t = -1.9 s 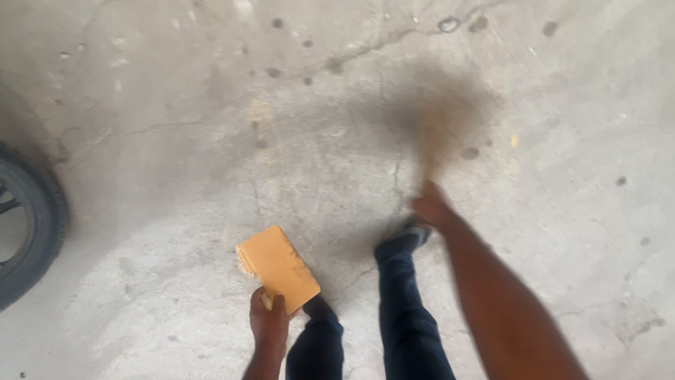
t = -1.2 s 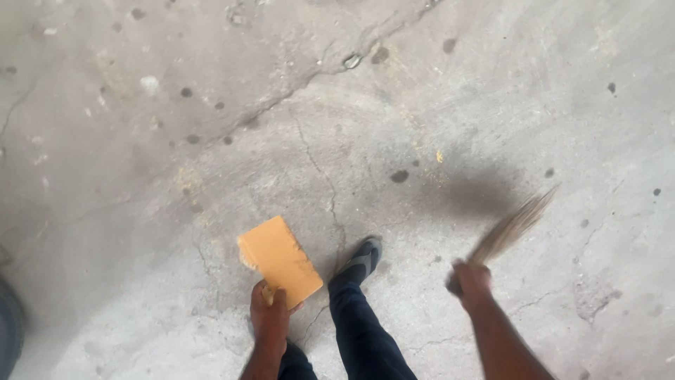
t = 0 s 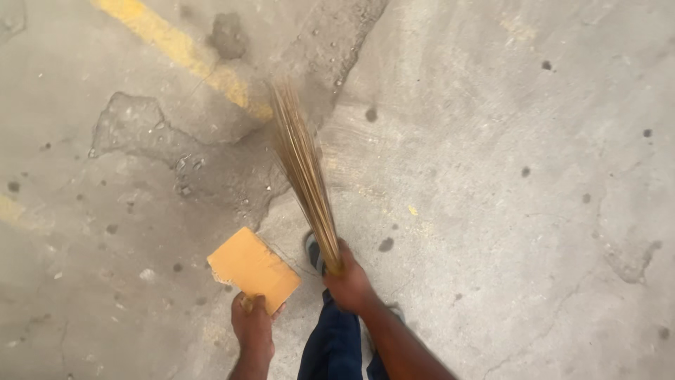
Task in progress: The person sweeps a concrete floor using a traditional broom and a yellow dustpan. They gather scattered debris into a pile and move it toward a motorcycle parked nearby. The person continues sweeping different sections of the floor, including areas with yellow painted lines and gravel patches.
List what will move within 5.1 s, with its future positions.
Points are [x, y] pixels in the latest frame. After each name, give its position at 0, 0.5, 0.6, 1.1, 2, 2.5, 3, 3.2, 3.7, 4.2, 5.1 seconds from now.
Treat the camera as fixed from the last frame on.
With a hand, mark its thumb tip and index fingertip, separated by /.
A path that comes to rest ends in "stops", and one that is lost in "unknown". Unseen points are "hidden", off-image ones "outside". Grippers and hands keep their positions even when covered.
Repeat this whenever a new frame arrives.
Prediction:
straw hand broom: [307, 185] [446, 169] [365, 150] [542, 189] [609, 120] [447, 31] [528, 35] outside outside outside outside
yellow cardboard dustpan: [253, 271] [277, 235] [274, 236] [319, 191] [385, 157] [377, 114] [377, 58] [362, 33] [348, 39] [356, 13] outside
left hand: [262, 293]/[253, 285] [278, 258]/[273, 253] [278, 257]/[272, 252] [319, 216]/[309, 208] [387, 177]/[375, 174] [384, 133]/[372, 133] [380, 71]/[369, 75] [369, 48]/[356, 52] [353, 54]/[342, 58] [364, 29]/[352, 35] outside
right hand: [335, 281]/[349, 244] [411, 226]/[414, 225] [363, 234]/[352, 223] [499, 229]/[507, 230] [553, 153]/[559, 161] [466, 129]/[481, 101] [499, 99]/[492, 95] [434, 66]/[449, 37] outside outside outside

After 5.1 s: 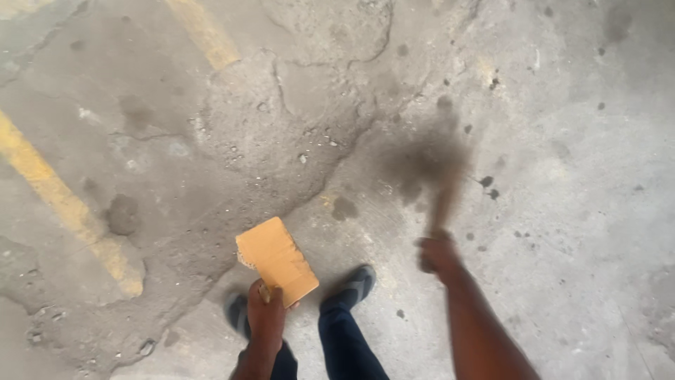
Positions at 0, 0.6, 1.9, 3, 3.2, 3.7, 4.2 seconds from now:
straw hand broom: [446, 201] [483, 115] outside outside outside outside outside
yellow cardboard dustpan: [276, 262] [272, 220] [294, 139] [340, 70] [351, 88] [406, 149] [463, 95]
left hand: [277, 290]/[272, 281] [278, 238]/[270, 234] [305, 155]/[291, 157] [356, 84]/[343, 91] [369, 99]/[354, 107] [435, 157]/[419, 165] [492, 98]/[473, 111]
right hand: [415, 245]/[424, 240] [456, 165]/[460, 162] [430, 49]/[437, 9] [506, 7]/outside [481, 34]/[472, 10] [497, 11]/outside [550, 5]/outside

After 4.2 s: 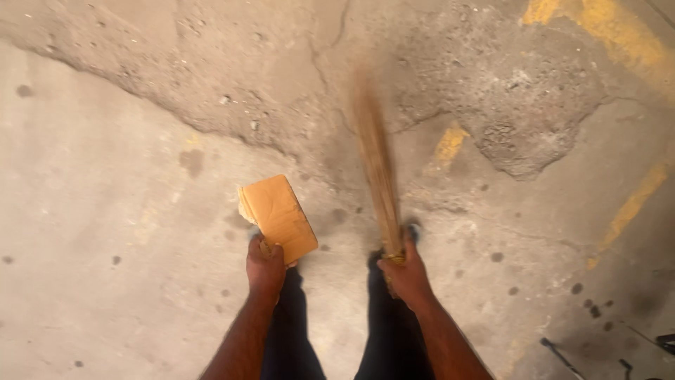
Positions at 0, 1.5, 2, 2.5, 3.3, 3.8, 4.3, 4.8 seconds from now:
straw hand broom: [380, 174] [488, 33] [461, 1] [543, 132] [659, 146] [585, 123] outside outside
yellow cardboard dustpan: [278, 220] [366, 101] [373, 94] [387, 92] [454, 84] [499, 121] [522, 140] [519, 144]
left hand: [278, 246]/[269, 235] [369, 123]/[354, 118] [374, 114]/[358, 110] [388, 111]/[375, 107] [451, 102]/[441, 97] [501, 140]/[485, 134] [529, 161]/[508, 155] [526, 165]/[506, 159]
right hand: [384, 262]/[402, 228] [505, 73]/[494, 85] [489, 58]/[475, 66] [546, 164]/[529, 168] [662, 198]/[649, 199] [609, 188]/[606, 178] [674, 124]/outside outside

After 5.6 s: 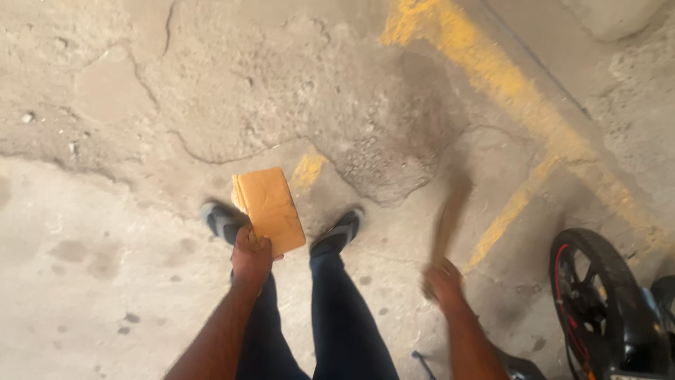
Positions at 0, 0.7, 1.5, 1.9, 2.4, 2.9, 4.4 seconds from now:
straw hand broom: [447, 227] [321, 211] [303, 191] [275, 90] [68, 48] [32, 73] outside
yellow cardboard dustpan: [269, 211] [133, 207] [100, 234] [92, 216] [48, 248] [40, 227] outside
left hand: [263, 240]/[257, 229] [122, 241]/[120, 229] [94, 264]/[93, 253] [93, 245]/[92, 237] [61, 268]/[60, 266] [60, 240]/[60, 242] outside
right hand: [419, 270]/[423, 263] [310, 236]/[310, 239] [325, 242]/[329, 245] [267, 172]/[288, 141] [131, 146]/[138, 114] [78, 144]/[86, 116] outside

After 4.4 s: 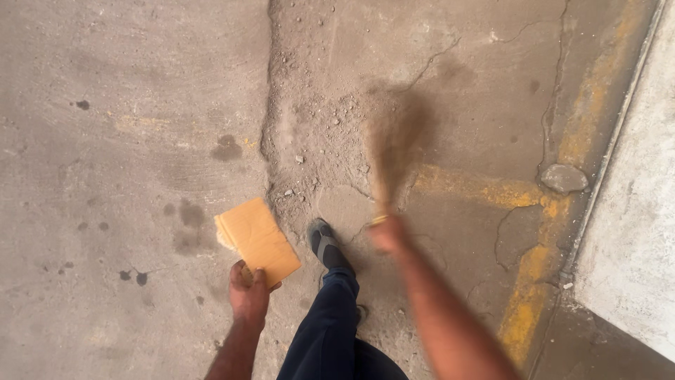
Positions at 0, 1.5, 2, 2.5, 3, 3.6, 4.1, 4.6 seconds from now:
straw hand broom: [388, 164] [399, 106] [488, 31] [354, 50] outside outside outside outside
yellow cardboard dustpan: [256, 242] [305, 225] [296, 184] [282, 112] [281, 89] [288, 73] [312, 69] [321, 97]
left hand: [260, 269]/[251, 260] [319, 248]/[303, 244] [316, 208]/[300, 206] [297, 136]/[281, 137] [294, 108]/[281, 112] [304, 92]/[286, 96] [336, 80]/[316, 88] [349, 103]/[335, 113]
right hand: [369, 230]/[378, 224] [382, 179]/[390, 170] [494, 123]/[511, 87] [400, 124]/[397, 83] [441, 13]/outside outside outside outside

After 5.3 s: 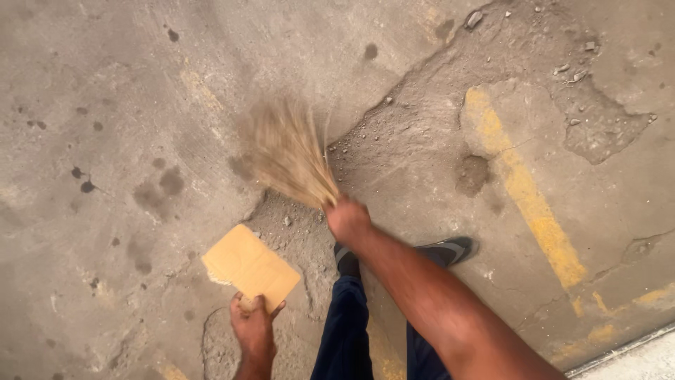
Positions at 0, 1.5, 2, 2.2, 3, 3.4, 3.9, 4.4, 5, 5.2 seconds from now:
straw hand broom: [297, 164] [593, 216] outside outside outside [670, 55] outside outside outside outside
yellow cardboard dustpan: [251, 267] [407, 210] [500, 155] [501, 137] [494, 85] [483, 88] [498, 83] [566, 57] outside outside
left hand: [261, 295]/[247, 287] [411, 238]/[398, 226] [498, 186]/[484, 171] [502, 164]/[486, 153] [496, 107]/[480, 102] [488, 111]/[469, 105] [513, 109]/[490, 106] [584, 78]/[561, 78] outside outside
right hand: [338, 217]/[330, 199] [539, 238]/[536, 242] [645, 295]/[664, 285] [657, 259]/[655, 259] outside outside [627, 9]/[624, 1] outside outside outside

